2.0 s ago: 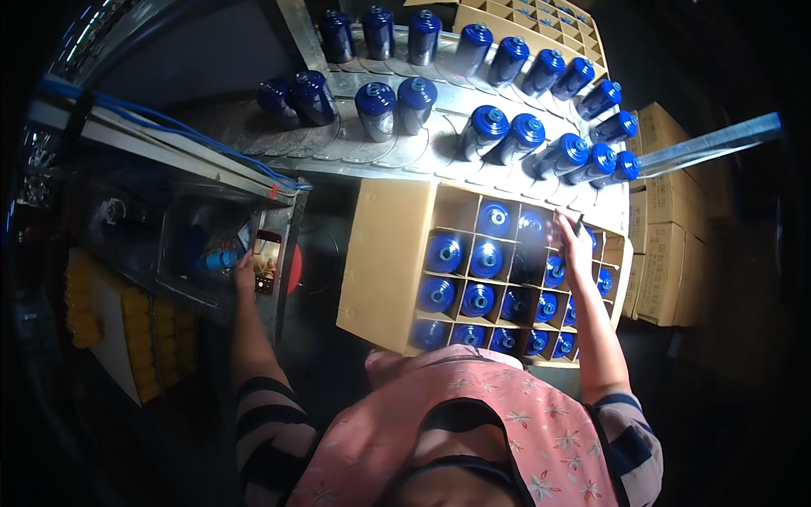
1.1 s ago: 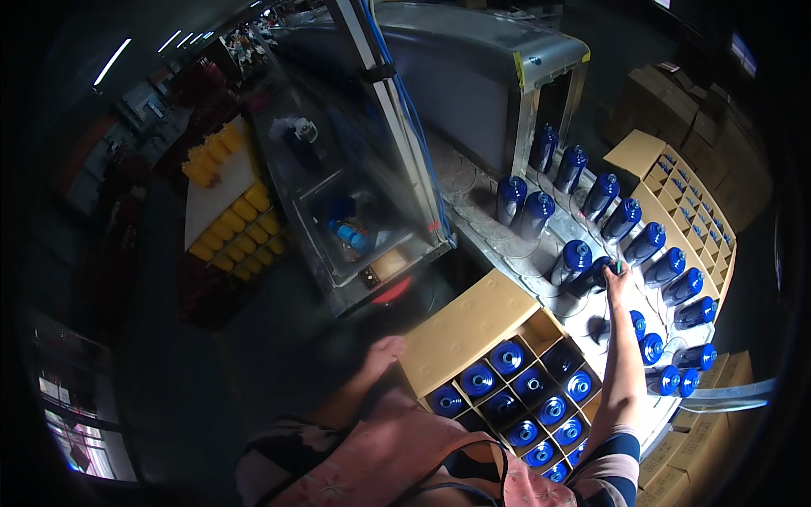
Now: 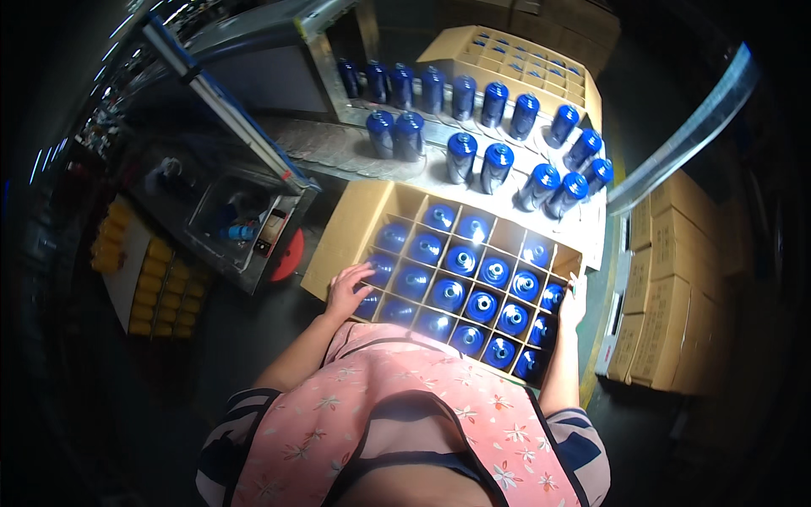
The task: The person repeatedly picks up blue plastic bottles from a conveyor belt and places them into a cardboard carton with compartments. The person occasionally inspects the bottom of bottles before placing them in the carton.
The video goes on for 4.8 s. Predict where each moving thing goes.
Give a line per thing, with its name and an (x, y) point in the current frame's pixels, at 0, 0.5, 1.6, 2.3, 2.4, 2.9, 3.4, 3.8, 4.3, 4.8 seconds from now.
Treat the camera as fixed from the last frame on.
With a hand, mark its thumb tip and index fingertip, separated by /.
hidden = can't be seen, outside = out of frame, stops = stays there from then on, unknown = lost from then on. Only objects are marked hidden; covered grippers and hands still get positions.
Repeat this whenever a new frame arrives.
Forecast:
blue plastic bottle: (393, 236) (393, 236) hidden (405, 240) (411, 237) (406, 129) (431, 139) (567, 189) stops
blue plastic bottle: (474, 228) (474, 228) (474, 228) (474, 228) (474, 228) (474, 228) (478, 218) (471, 201) (532, 144) (549, 121)
small green-handled tool: hidden hidden hidden hidden hidden hidden (486, 243) (475, 232) (541, 166) (572, 249)
left hand: (371, 288)/(372, 271) (389, 206)/(391, 190) (477, 188)/(480, 172) (408, 248)/(411, 231) (411, 245)/(415, 229) (375, 133)/(376, 120) (418, 141)/(413, 125) (388, 237)/(391, 226) (423, 227)/(429, 208) (429, 235)/(437, 220)
right hand: (580, 284)/(585, 275) (575, 287)/(580, 275) (590, 296)/(594, 281) (600, 287)/(602, 277) (600, 288)/(604, 278) (582, 292)/(587, 280) (477, 250)/(484, 233) (467, 234)/(469, 225) (525, 167)/(529, 161) (560, 245)/(562, 241)

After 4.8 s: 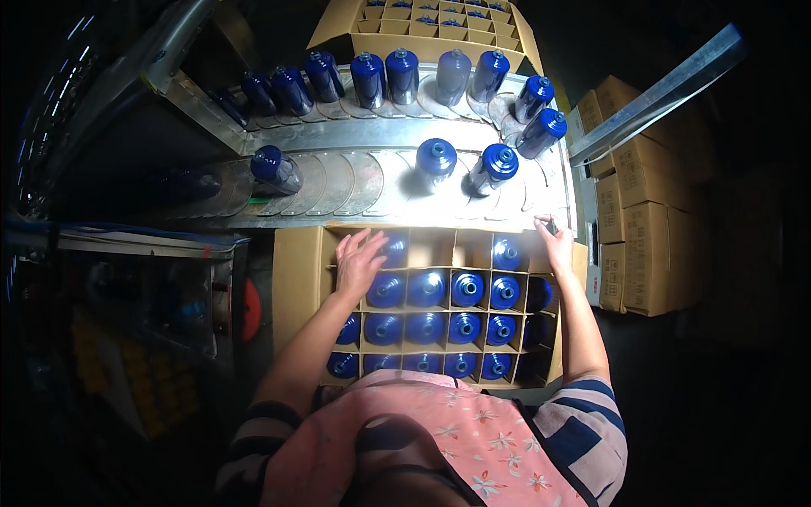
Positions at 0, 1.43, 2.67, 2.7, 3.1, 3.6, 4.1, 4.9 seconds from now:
cardboard carton with dividers: (441, 304) (441, 304) (462, 286) (462, 286) (453, 287) (444, 298) (429, 296) (433, 296)
blue plastic bottle: (507, 252) (529, 185) (564, 155) stops
blue plastic bottle: hidden (261, 202) (261, 202) (261, 202) (261, 202) (261, 202) (380, 146) (529, 185)
small green-handled tool: (551, 226) (567, 187) hidden hidden hidden hidden hidden hidden
left hand: (383, 259)/(385, 240) (378, 250)/(378, 231) (408, 254)/(405, 231) (408, 253)/(405, 230) (406, 252)/(404, 232) (386, 231)/(377, 206) (379, 147)/(375, 129) (363, 276)/(364, 262)
right hand: (536, 224)/(537, 218) (528, 187)/(534, 174) (591, 251)/(589, 244) (590, 250)/(588, 243) (585, 252)/(585, 246) (572, 254)/(572, 248) (560, 242)/(560, 236) (570, 245)/(571, 238)

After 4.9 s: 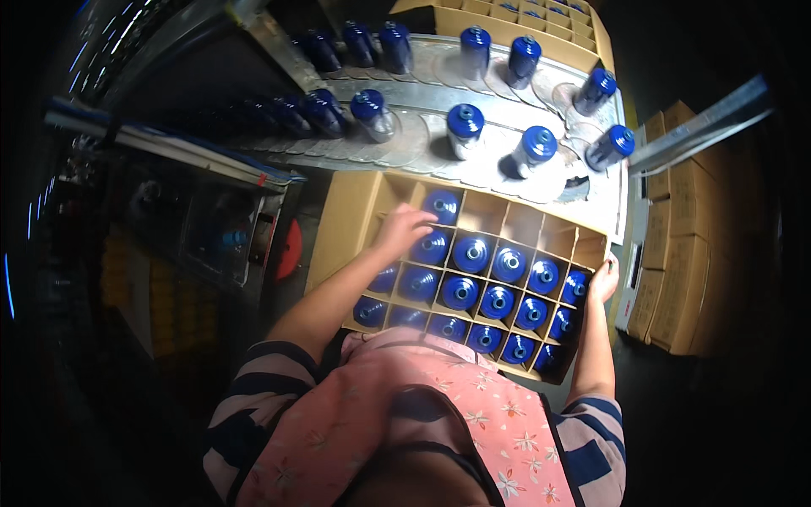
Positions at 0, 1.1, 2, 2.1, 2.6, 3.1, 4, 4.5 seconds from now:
cardboard carton with dividers: (475, 273) (484, 280) (486, 271) (493, 269) (505, 277) (505, 272) stops
left hand: (429, 231)/(434, 219) (452, 218)/(453, 199) (310, 257)/(303, 247) (284, 267)/(278, 262) (267, 251)/(264, 251) (265, 252)/(260, 247) (262, 248)/(258, 246) (261, 246)/(258, 245)
right hand: (609, 259)/(611, 253) (610, 278)/(610, 273) (625, 280)/(626, 279) (630, 285)/(630, 279) (592, 358)/(595, 353) (585, 352)/(587, 357) (587, 351)/(584, 363) (583, 350)/(580, 361)

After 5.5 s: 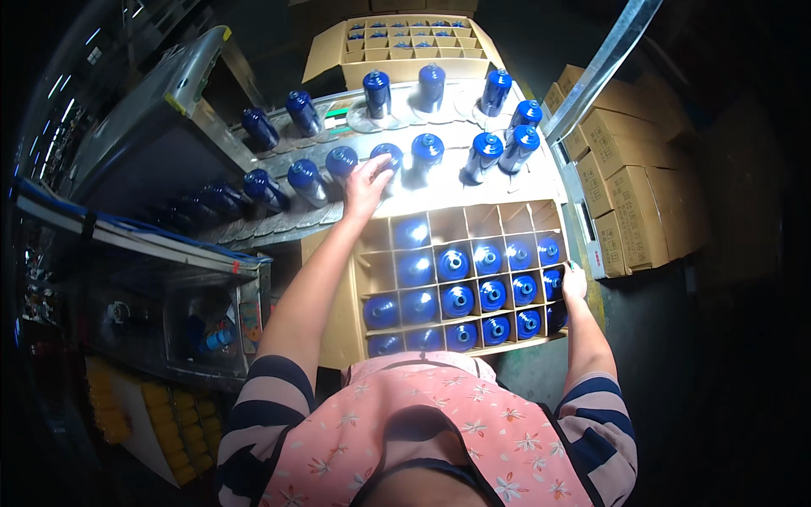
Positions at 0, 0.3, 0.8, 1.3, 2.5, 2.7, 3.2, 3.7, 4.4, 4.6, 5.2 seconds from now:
cardboard carton with dividers: (450, 279) (464, 280) (486, 284) (488, 264) (494, 267) (492, 266) (489, 272) (480, 275) (481, 277) (480, 272) (473, 287)
blue plastic bottle: (426, 157) (448, 153) (496, 159) (537, 158) hidden hidden hidden hidden hidden hidden hidden
left hand: (389, 173)/(388, 156) (457, 150)/(459, 135) (504, 155)/(505, 143) (415, 272)/(410, 263) (414, 288)/(399, 291) (414, 289)/(398, 292) (405, 296)/(396, 304) (382, 304)/(375, 311) (381, 305)/(372, 309) (378, 302)/(369, 305) (370, 171)/(353, 157)
right hand: (565, 264)/(568, 264) (566, 267)/(573, 256) (578, 264)/(584, 252) (592, 255)/(596, 246) (587, 247)/(589, 244) (588, 248)/(589, 246) (589, 252)/(588, 253) (576, 249)/(575, 253) (575, 254)/(572, 255) (575, 255)/(572, 257) (574, 262)/(574, 261)

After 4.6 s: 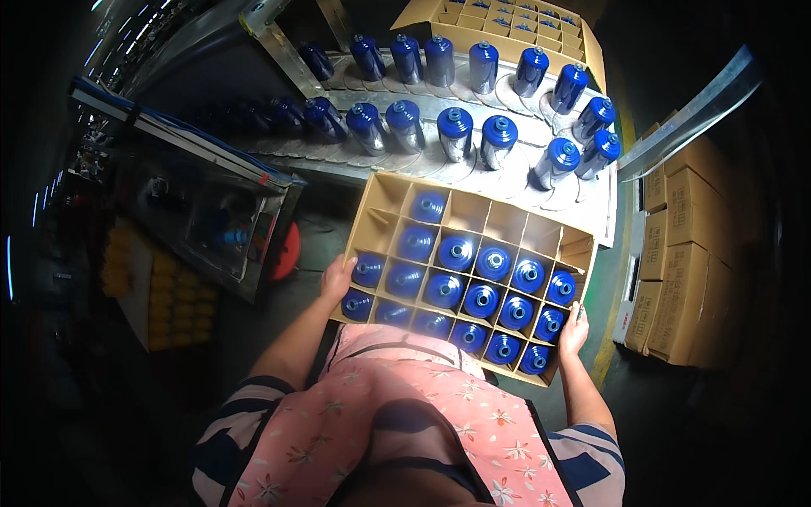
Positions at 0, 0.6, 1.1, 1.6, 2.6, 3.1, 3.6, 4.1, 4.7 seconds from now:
blue plastic bottle: (428, 207) (428, 207) (428, 207) (428, 207) (387, 178) (396, 207) (398, 198) (409, 214) (419, 226)
small green-handled tool: hidden hidden hidden (568, 311) (574, 308) (548, 299) (510, 286) (454, 267) (471, 231)
left hand: (354, 260)/(349, 260) (386, 134)/(375, 116) (412, 129)/(407, 114) (399, 237)/(402, 223) (323, 165)/(330, 156) (334, 173)/(352, 163) (334, 156)/(351, 149) (358, 156)/(383, 151) (387, 204)/(421, 202)
right hand: (576, 304)/(574, 305) (572, 311)/(575, 310) (567, 313)/(570, 313) (565, 303)/(570, 304) (572, 300)/(572, 300) (575, 303)/(575, 304) (588, 279)/(589, 271) (448, 241)/(443, 223) (458, 219)/(441, 201)

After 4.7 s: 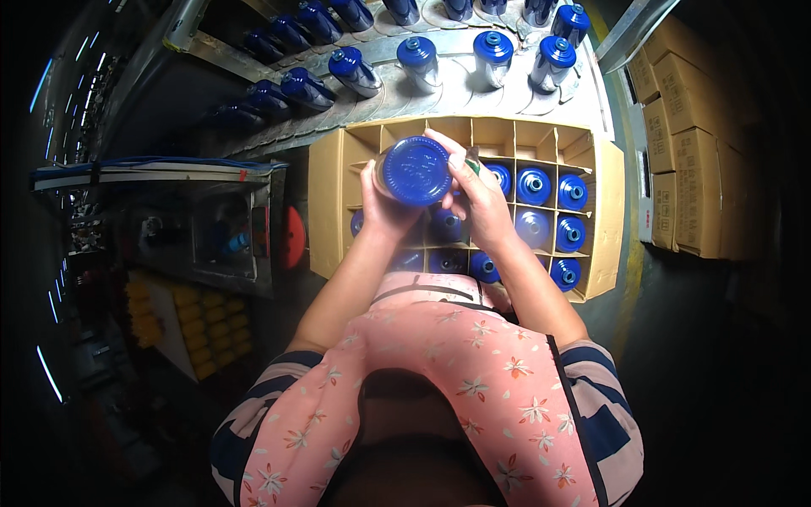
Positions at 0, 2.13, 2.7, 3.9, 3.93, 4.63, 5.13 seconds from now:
blue plastic bottle: (414, 172) (404, 160) (388, 158) (388, 165) (389, 165) (408, 166) (413, 168)
small green-handled tool: (473, 165) (430, 125) (423, 115) (424, 126) (425, 126) (456, 159) (459, 166)
left hand: (376, 156)/(411, 145) (363, 157)/(391, 137) (413, 156)/(399, 131) (394, 155)/(398, 125) (394, 153)/(400, 126) (387, 119)/(410, 135) (402, 125)/(417, 150)
right hand: (455, 155)/(432, 139) (404, 133)/(387, 128) (396, 114)/(382, 123) (394, 124)/(385, 135) (395, 124)/(386, 135) (439, 145)/(421, 138) (445, 155)/(432, 143)

